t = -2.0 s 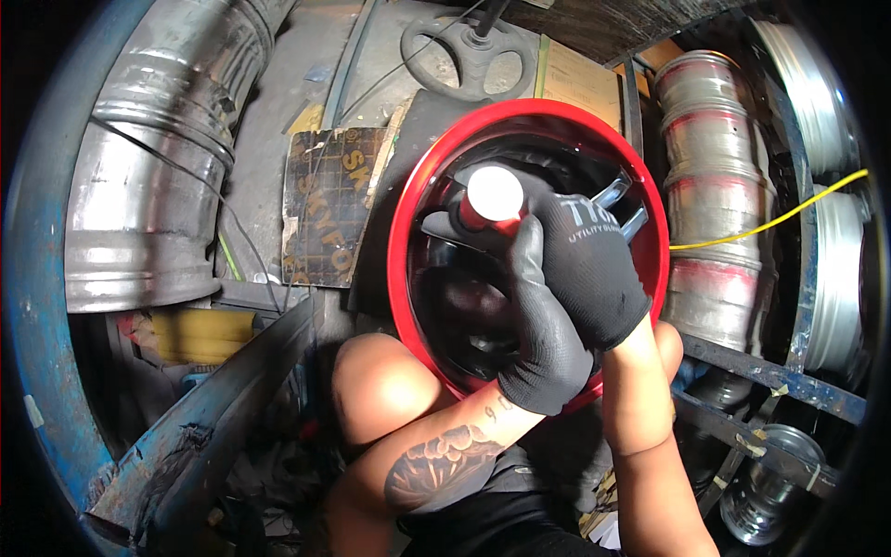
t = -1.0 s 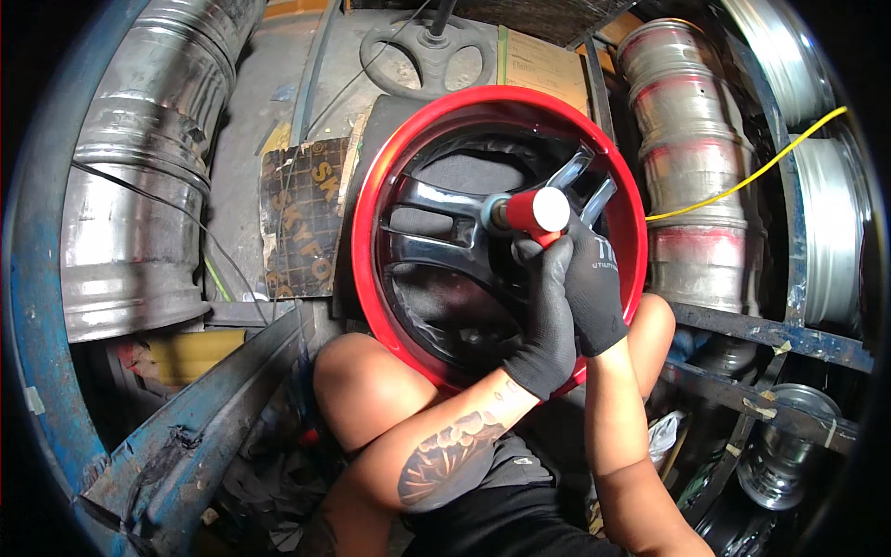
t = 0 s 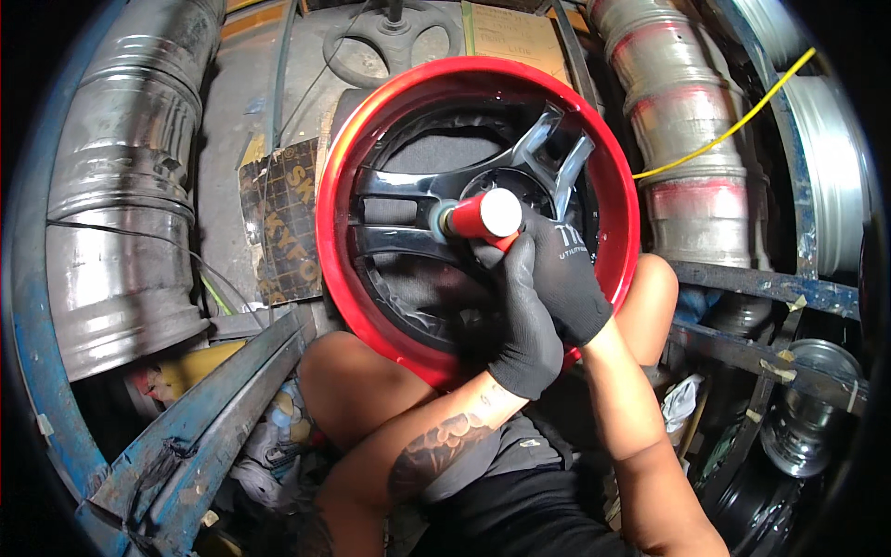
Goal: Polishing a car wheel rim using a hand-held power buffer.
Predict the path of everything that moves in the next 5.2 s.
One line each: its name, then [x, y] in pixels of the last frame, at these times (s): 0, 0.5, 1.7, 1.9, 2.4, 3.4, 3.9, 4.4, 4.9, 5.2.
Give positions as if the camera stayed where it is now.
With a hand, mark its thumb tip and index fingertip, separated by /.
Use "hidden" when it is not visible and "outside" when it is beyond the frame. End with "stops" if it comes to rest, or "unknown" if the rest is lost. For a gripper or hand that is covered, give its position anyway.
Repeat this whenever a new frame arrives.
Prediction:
red pneumatic hand buffer: [489, 219] [498, 229] [371, 170] [389, 164] [498, 216] [500, 236] [507, 168] [496, 243] [490, 233] [468, 256]
left hand: [514, 238]/[509, 218] [519, 253]/[516, 232] [401, 181]/[450, 148] [424, 180]/[459, 149] [515, 242]/[517, 220] [515, 272]/[515, 249] [515, 195]/[534, 182] [520, 265]/[536, 251] [521, 260]/[544, 250] [497, 278]/[525, 263]
right hand: [490, 249]/[500, 216] [492, 260]/[500, 223] [405, 189]/[403, 160] [420, 183]/[414, 149] [486, 250]/[495, 214] [493, 264]/[501, 228] [499, 198]/[514, 165] [496, 269]/[504, 228] [490, 259]/[498, 223] [472, 284]/[480, 235]

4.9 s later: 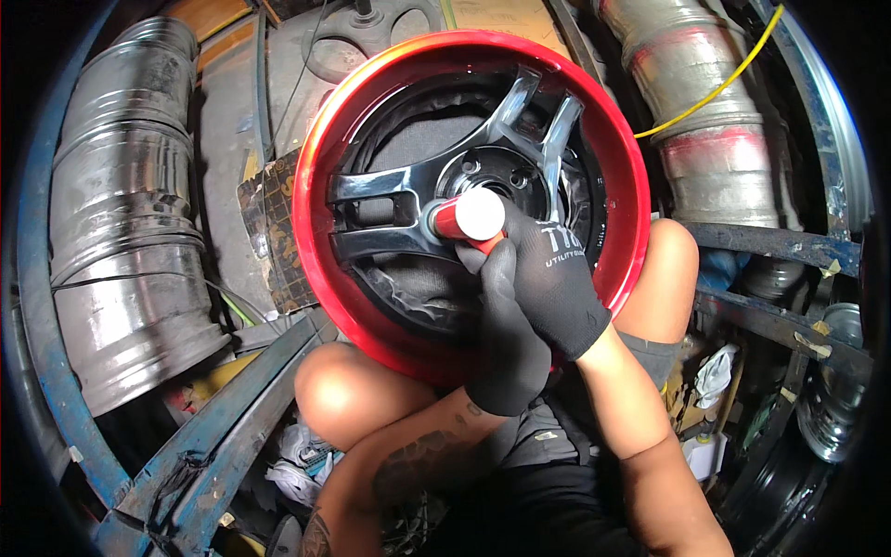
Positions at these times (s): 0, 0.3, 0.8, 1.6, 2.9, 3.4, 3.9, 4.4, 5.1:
red pneumatic hand buffer: [472, 220] [449, 248] [343, 249] [462, 177] [494, 175] [520, 129] [551, 59] [498, 158] [563, 48]
left hand: [506, 246]/[534, 230] [481, 269]/[515, 248] [398, 264]/[446, 232] [500, 212]/[527, 188] [505, 212]/[526, 206] [537, 164]/[548, 164] [604, 78]/[594, 89] [549, 203]/[542, 181] [615, 75]/[597, 84]
right hand: [477, 247]/[483, 207] [458, 277]/[460, 225] [385, 274]/[389, 258] [471, 213]/[480, 168] [514, 229]/[528, 137] [542, 183]/[549, 95] [562, 93]/[535, 60] [533, 212]/[520, 127] [581, 73]/[552, 37]

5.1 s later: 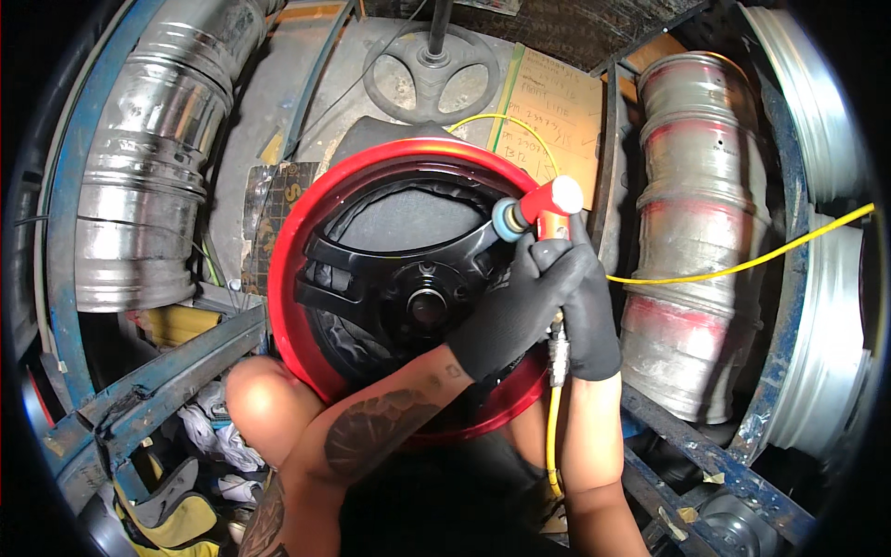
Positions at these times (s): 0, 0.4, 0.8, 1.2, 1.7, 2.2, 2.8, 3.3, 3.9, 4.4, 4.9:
red pneumatic hand buffer: [548, 209] [525, 232] [476, 284] [441, 299] [449, 298] [462, 278] [519, 265] [572, 245] [526, 271] [518, 270] [539, 262]
left hand: [580, 255]/[569, 246] [542, 280]/[529, 253] [479, 347]/[490, 338] [438, 346]/[455, 343] [440, 347]/[455, 342] [456, 335]/[460, 317] [515, 313]/[519, 303] [590, 301]/[580, 290] [525, 328]/[534, 307] [517, 319]/[524, 303] [525, 308]/[535, 294]
right hand: [539, 251]/[548, 192] [517, 271]/[531, 222] [470, 325]/[500, 261] [446, 352]/[479, 282] [465, 350]/[502, 281] [465, 335]/[498, 265] [516, 315]/[544, 246] [557, 286]/[567, 238] [518, 320]/[544, 250] [518, 323]/[539, 251] [533, 310]/[562, 244]

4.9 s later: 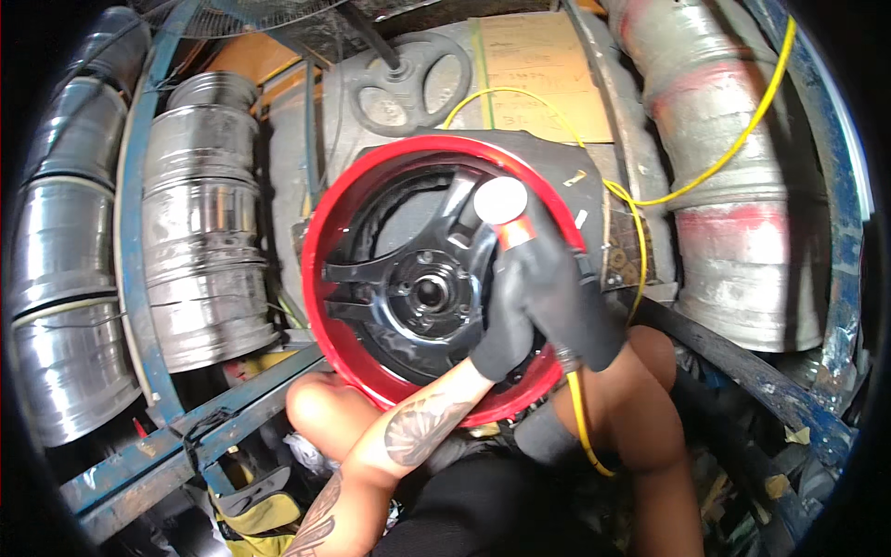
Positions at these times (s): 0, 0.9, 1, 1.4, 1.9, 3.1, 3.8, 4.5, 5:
red pneumatic hand buffer: [507, 214] [492, 249] [489, 262] [484, 304] [575, 324] [537, 305] [481, 322] [516, 229] [506, 238]
left hand: [513, 265]/[532, 248] [511, 291]/[535, 275] [508, 302]/[528, 282] [508, 334]/[526, 310] [513, 440]/[503, 421] [520, 426]/[509, 392] [544, 423]/[535, 349] [561, 369]/[577, 335] [574, 368]/[579, 317]
right hand: [506, 264]/[517, 187] [511, 287]/[503, 219] [510, 300]/[492, 231] [490, 349]/[484, 279] [542, 378]/[554, 327] [511, 356]/[540, 301] [490, 359]/[488, 288] [509, 281]/[517, 215] [505, 284]/[508, 218]

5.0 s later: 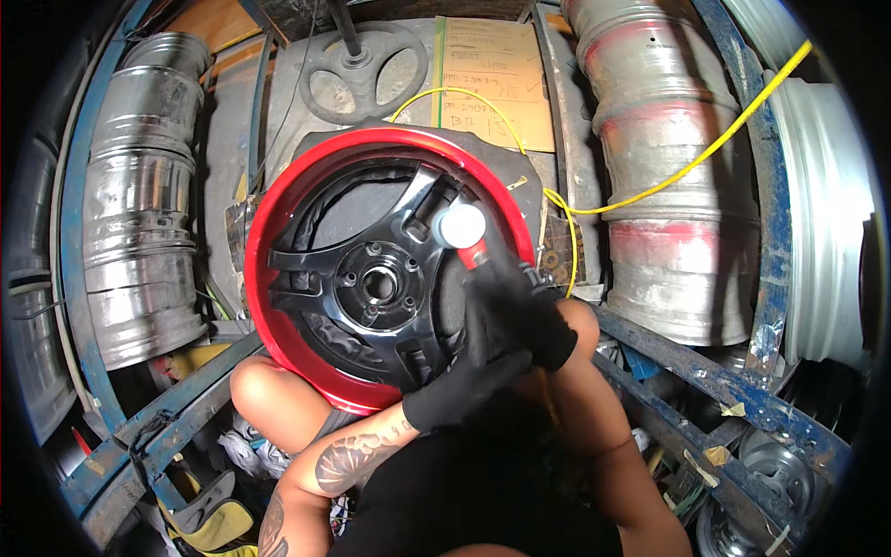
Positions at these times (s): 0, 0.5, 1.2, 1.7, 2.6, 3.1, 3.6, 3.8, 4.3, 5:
red pneumatic hand buffer: [465, 235] [489, 194] [395, 263] [437, 204] [447, 154] [391, 257] [482, 194] [504, 181] [432, 286] [436, 308]
left hand: [524, 358]/[527, 311] [530, 322]/[518, 262] [461, 350]/[445, 303] [465, 317]/[448, 248] [507, 265]/[464, 208] [460, 355]/[444, 303] [521, 334]/[533, 299] [526, 330]/[535, 290] [494, 404]/[488, 359] [486, 415]/[505, 406]
right hand: [463, 279]/[472, 217] [482, 250]/[481, 195] [397, 300]/[395, 230] [428, 246]/[452, 190] [444, 198]/[459, 149] [393, 295]/[393, 223] [471, 238]/[488, 190] [493, 213]/[500, 174] [438, 323]/[428, 290] [437, 349]/[445, 291]

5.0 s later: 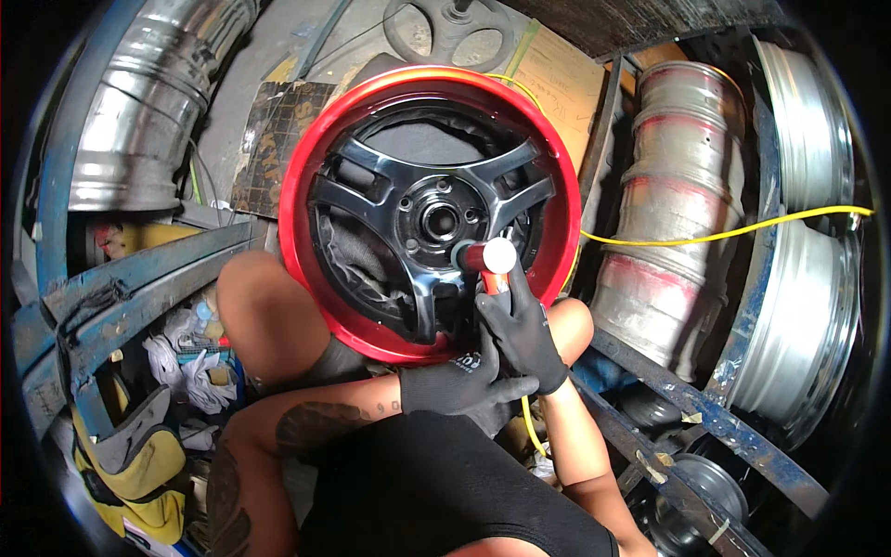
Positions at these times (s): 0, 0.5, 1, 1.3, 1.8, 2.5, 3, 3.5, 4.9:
red pneumatic hand buffer: [491, 263] [499, 353] [490, 301] [452, 288] [449, 343] [480, 337] [426, 355] [474, 348] [330, 190]
left hand: [498, 379]/[537, 370] [469, 420]/[471, 380] [496, 339]/[499, 324] [467, 323]/[470, 300] [464, 374]/[481, 365] [491, 375]/[500, 363] [444, 383]/[459, 362] [481, 388]/[493, 363] [339, 212]/[363, 209]
right hand: [480, 302]/[497, 252] [485, 385]/[513, 335] [477, 343]/[504, 292] [443, 335]/[461, 276] [436, 383]/[463, 320] [465, 374]/[500, 320] [430, 383]/[449, 336] [461, 379]/[495, 334] [343, 235]/[346, 160]

